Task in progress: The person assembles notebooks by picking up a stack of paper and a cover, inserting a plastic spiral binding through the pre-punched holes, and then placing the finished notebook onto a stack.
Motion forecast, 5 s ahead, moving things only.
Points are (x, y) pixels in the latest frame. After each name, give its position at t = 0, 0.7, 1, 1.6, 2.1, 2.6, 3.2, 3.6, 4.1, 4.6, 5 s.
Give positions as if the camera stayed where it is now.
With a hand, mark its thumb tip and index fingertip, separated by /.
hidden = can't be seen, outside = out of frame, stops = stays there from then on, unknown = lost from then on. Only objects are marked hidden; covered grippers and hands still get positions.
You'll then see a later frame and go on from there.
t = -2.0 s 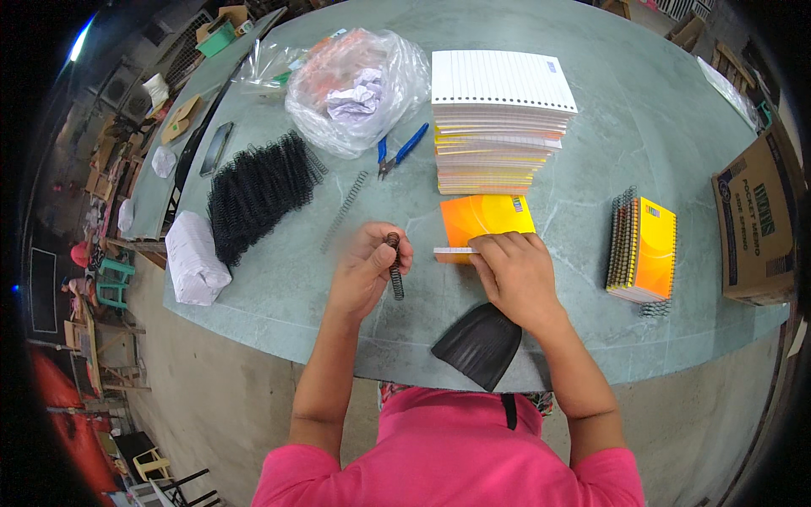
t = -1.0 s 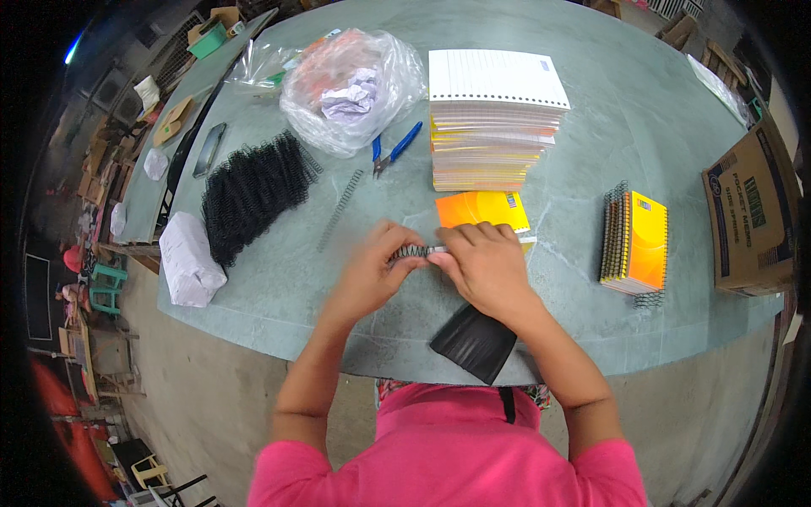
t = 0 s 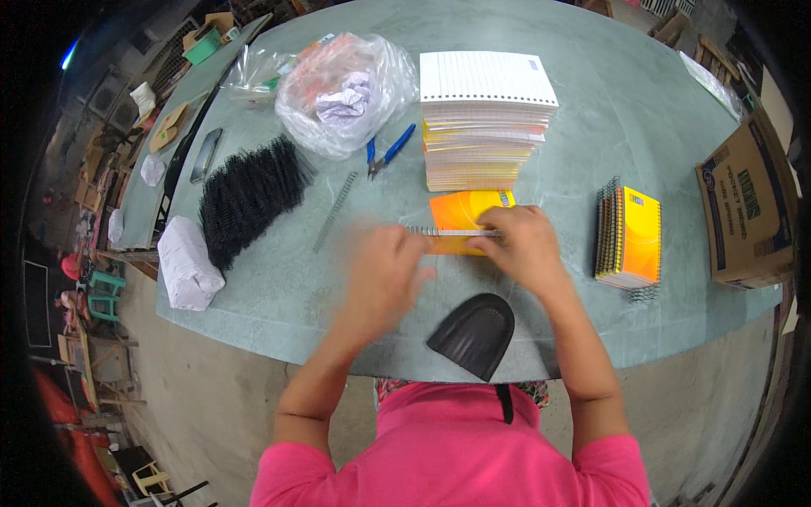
yellow-orange pocket notebook: (464, 241) (475, 240) (481, 236) (499, 244) (471, 236) (486, 246) (491, 239) (496, 244) (527, 242) (648, 233) (647, 226)
black spiral coil: (412, 231) (410, 229) (431, 224) (438, 224) (443, 223) (467, 243) (467, 233) (473, 238) (513, 237) (621, 226) (621, 227)
black rubber pad: (473, 335) (429, 245) (449, 270) (466, 256) (468, 339) stops
left hand: (437, 275)/(432, 246) (420, 245)/(429, 217) (428, 244)/(439, 218) (450, 240)/(453, 210) (474, 310)/(478, 286) (459, 253)/(457, 229) (508, 259)/(515, 238) (508, 260)/(514, 244) (467, 239)/(475, 215) (474, 237)/(481, 225) (460, 242)/(457, 214)
right hand: (476, 243)/(483, 227) (490, 241)/(486, 232) (487, 243)/(483, 234) (483, 255)/(475, 236) (477, 250)/(472, 230) (489, 256)/(485, 237) (499, 258)/(496, 246) (500, 258)/(495, 246) (543, 248)/(541, 228) (619, 284)/(629, 253) (610, 275)/(621, 248)

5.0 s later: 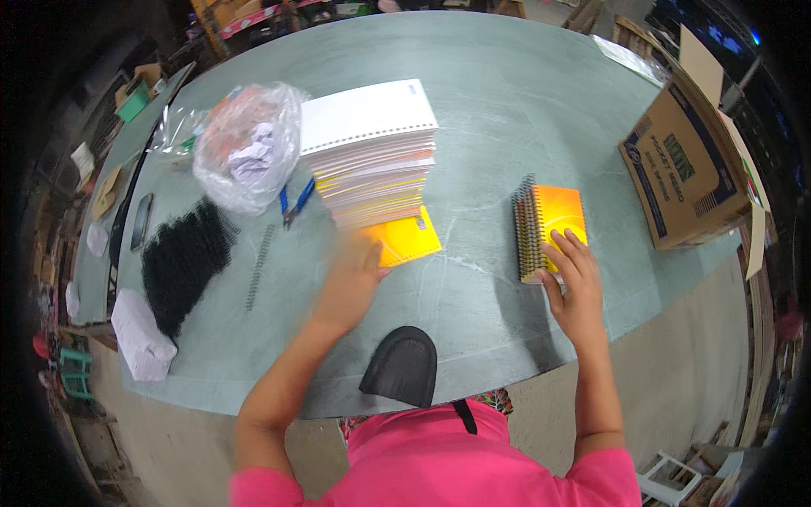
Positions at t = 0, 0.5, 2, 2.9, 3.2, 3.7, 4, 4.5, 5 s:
yellow-orange pocket notebook: (560, 222) (549, 236) stops
black rubber pad: (400, 368) (416, 365) (304, 265) stops
yellow-orange pocket notebook: (399, 240) (406, 268) (431, 269) (426, 281) (415, 269) (411, 273) (405, 282) (403, 274) (398, 273)
black spiral coil: (258, 267) (258, 267) (258, 267) (258, 267) (264, 264) (209, 272) (240, 281) (293, 296) (345, 309)
left hand: (383, 274)/(375, 248) (418, 362)/(410, 321) (400, 308)/(400, 285) (401, 306)/(399, 291) (278, 284)/(262, 279) (221, 275)/(220, 264) (300, 289)/(300, 275) (379, 333)/(358, 271) (358, 312)/(352, 299)
right hand: (536, 276)/(542, 248) (402, 300)/(391, 263) (450, 278)/(448, 264) (402, 303)/(394, 282) (404, 281)/(399, 272) (396, 285)/(390, 275) (385, 288)/(375, 279) (386, 280)/(376, 273) (380, 283)/(374, 276)

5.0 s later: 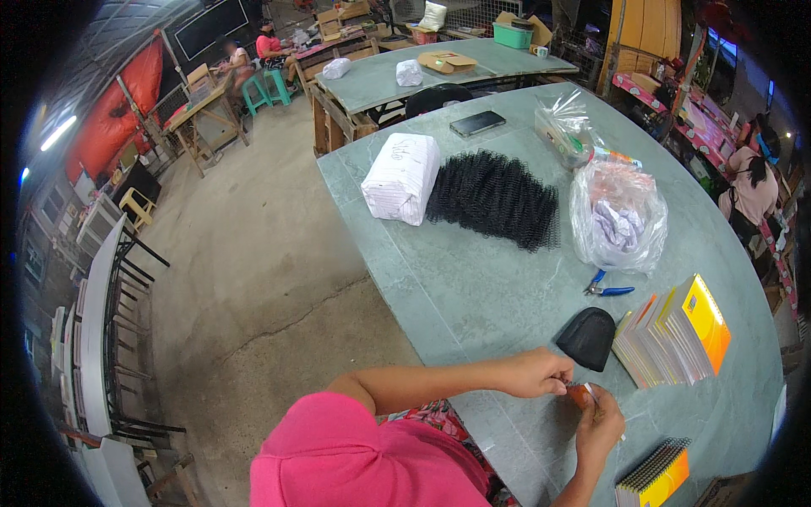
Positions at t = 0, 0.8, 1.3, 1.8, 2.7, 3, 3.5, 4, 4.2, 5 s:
black rubber pad: (587, 338) (587, 338) (587, 338) (587, 338) (587, 338) (587, 338) (587, 338) (617, 290) (569, 355) (592, 365)
yellow-orange pocket notebook: (589, 399) (593, 404) (592, 404) (590, 402) (587, 402) (591, 408) (598, 417) (598, 404) (590, 374) (600, 388)
black spiral coil: (560, 382) (546, 390) (536, 395) (580, 386) (577, 386) (552, 344) hidden hidden hidden hidden
left hand: (562, 393)/(567, 381) (582, 389)/(566, 398) (588, 376)/(573, 387) (577, 386)/(575, 377) (568, 395)/(576, 379) (586, 481)/(609, 462) (600, 406)/(600, 395) (609, 281)/(616, 246) (568, 341)/(595, 327) (598, 352)/(615, 335)
right hand: (591, 397)/(593, 389) (591, 396)/(593, 388) (592, 398)/(596, 387) (586, 394)/(595, 385) (591, 403)/(597, 394) (604, 428)/(610, 423) (604, 432)/(609, 424) (614, 421)/(618, 417) (607, 384)/(608, 384) (613, 393)/(614, 391)

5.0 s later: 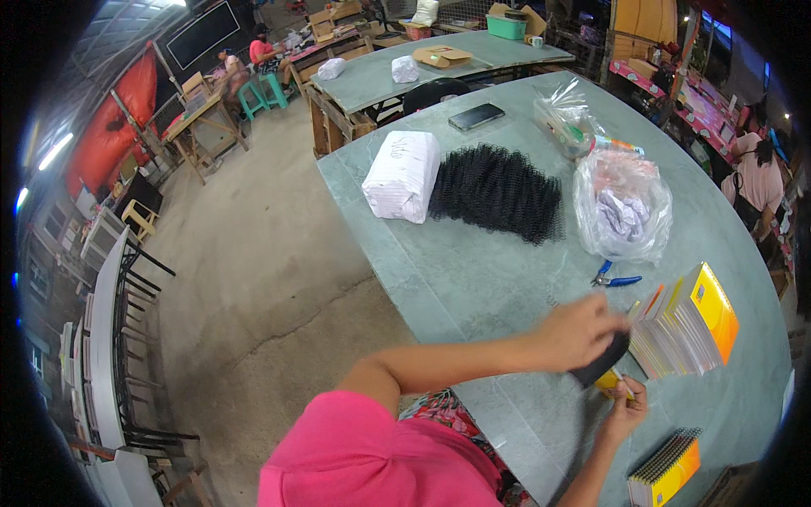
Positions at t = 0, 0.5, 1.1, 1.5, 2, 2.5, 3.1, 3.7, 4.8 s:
black rubber pad: (601, 357) (602, 362) (583, 428) (585, 301) stops
yellow-orange pocket notebook: (610, 379) (597, 391) (585, 378) (588, 375) (595, 386) (586, 377) (592, 403) (684, 478) (677, 475)
black spiral coil: hidden hidden (591, 363) (587, 365) (588, 362) (583, 359) (599, 395) (681, 500) (680, 489)
left hand: (607, 344)/(623, 326) (603, 362)/(625, 349) (599, 406)/(621, 390) (590, 281)/(599, 267) (607, 405)/(617, 398) (602, 405)/(611, 400) (586, 407)/(602, 390) (619, 444)/(643, 434) (573, 377)/(578, 373)
right hand: (622, 384)/(623, 382) (598, 396)/(611, 381) (590, 397)/(596, 381) (599, 394)/(603, 379) (588, 393)/(588, 386) (594, 395)/(594, 387) (602, 409)/(605, 402) (700, 477)/(710, 467) (696, 341)/(707, 318)

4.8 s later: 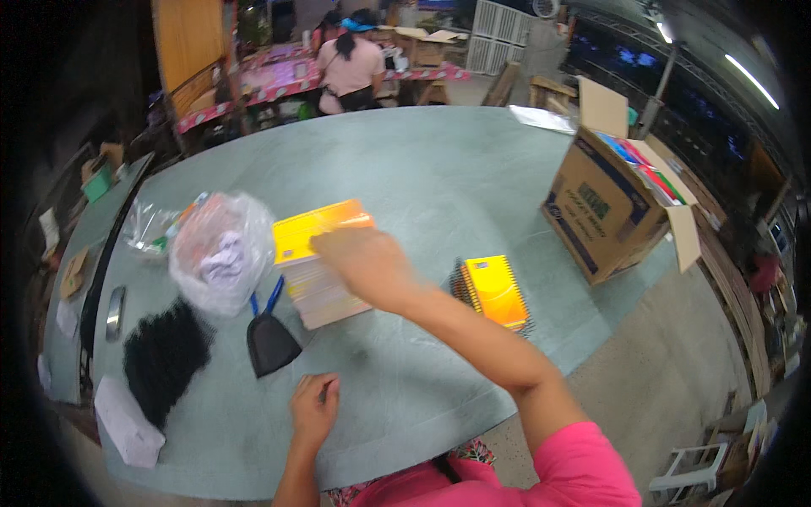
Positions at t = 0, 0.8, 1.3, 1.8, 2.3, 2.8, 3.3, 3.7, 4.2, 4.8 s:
yellow-orange pocket notebook: (323, 229) (354, 360) (359, 387) (354, 370) (348, 369) (347, 369) (345, 371) (352, 369) (364, 365) (365, 367)
black spiral coil: hidden hidden hidden (149, 330) (252, 386) (309, 389) (302, 389) (307, 389) (346, 408) (324, 380)
left hand: (333, 385)/(332, 380) (341, 382)/(331, 382) (194, 326)/(179, 325) (152, 328)/(142, 319) (255, 376)/(252, 365) (324, 389)/(318, 379) (310, 394)/(306, 391) (315, 398)/(311, 388) (343, 409)/(329, 387) (328, 384)/(322, 379)
right hand: (337, 267)/(323, 244) (381, 346)/(391, 305) (365, 375)/(364, 368) (360, 369)/(358, 360) (355, 367)/(343, 361) (350, 371)/(334, 362) (341, 377)/(336, 369) (338, 376)/(340, 367) (345, 378)/(335, 363) (353, 379)/(344, 375)

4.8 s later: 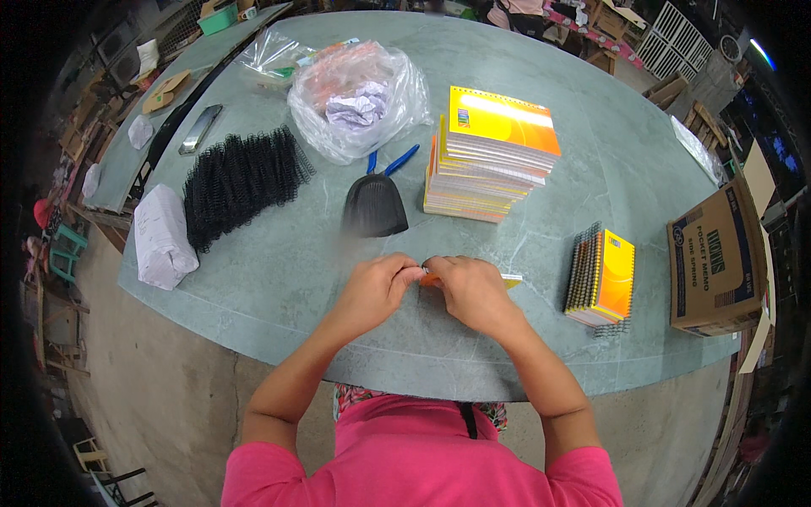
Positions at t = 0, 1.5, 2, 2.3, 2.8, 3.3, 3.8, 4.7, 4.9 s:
black rubber pad: (374, 207) (378, 206) (424, 274) (440, 249) (463, 280) (484, 293) (462, 353) stops
yellow-orange pocket notebook: (464, 276) (452, 282) (478, 265) (481, 267) (485, 271) (483, 265) (460, 262) (480, 269) (478, 267)
black spiral coil: (416, 270) (379, 272) (416, 231) (427, 230) (444, 229) (459, 245) (440, 249) (473, 262) (462, 260)
left hand: (419, 277)/(413, 268) (367, 207)/(352, 175) (402, 261)/(418, 227) (429, 243)/(443, 217) (448, 257)/(456, 230) (475, 283)/(489, 262) (460, 343)/(467, 320) (477, 274)/(470, 259) (487, 270)/(483, 255)
right hand: (444, 283)/(437, 274) (465, 285)/(464, 267) (486, 268)/(484, 257) (483, 271)/(482, 258) (480, 278)/(478, 262) (482, 280)/(473, 264) (466, 280)/(461, 261) (493, 278)/(494, 261) (486, 280)/(486, 269)

